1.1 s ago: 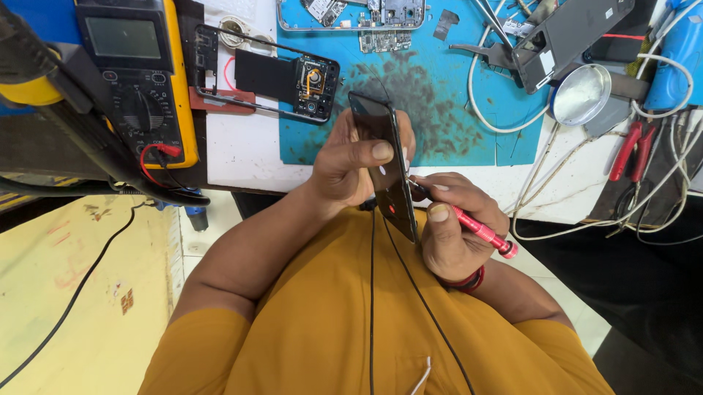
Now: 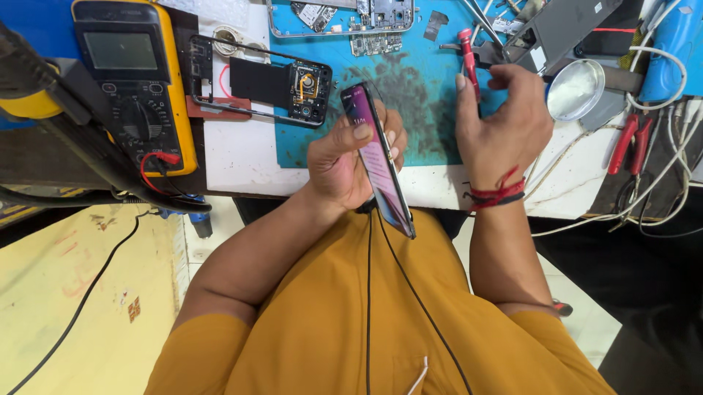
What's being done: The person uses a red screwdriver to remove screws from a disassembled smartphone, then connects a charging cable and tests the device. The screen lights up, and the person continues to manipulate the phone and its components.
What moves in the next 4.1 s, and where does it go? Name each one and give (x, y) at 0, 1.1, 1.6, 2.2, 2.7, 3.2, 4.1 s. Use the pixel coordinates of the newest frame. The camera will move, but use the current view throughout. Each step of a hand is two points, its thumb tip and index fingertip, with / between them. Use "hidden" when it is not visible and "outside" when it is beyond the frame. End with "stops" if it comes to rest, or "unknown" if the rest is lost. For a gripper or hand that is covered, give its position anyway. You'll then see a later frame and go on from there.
black smartphone: (377, 159) (393, 129) (388, 128) (398, 120) (400, 116) stops
green soldering iron: hidden hidden hidden (579, 163) (457, 187) (451, 184) (437, 186)
left hand: (363, 130)/(372, 130) (382, 171)/(384, 119) (383, 160)/(378, 117) (376, 161)/(387, 113) (376, 157)/(389, 112) stops
right hand: (464, 82)/(488, 79) (478, 171)/(464, 160) unknown

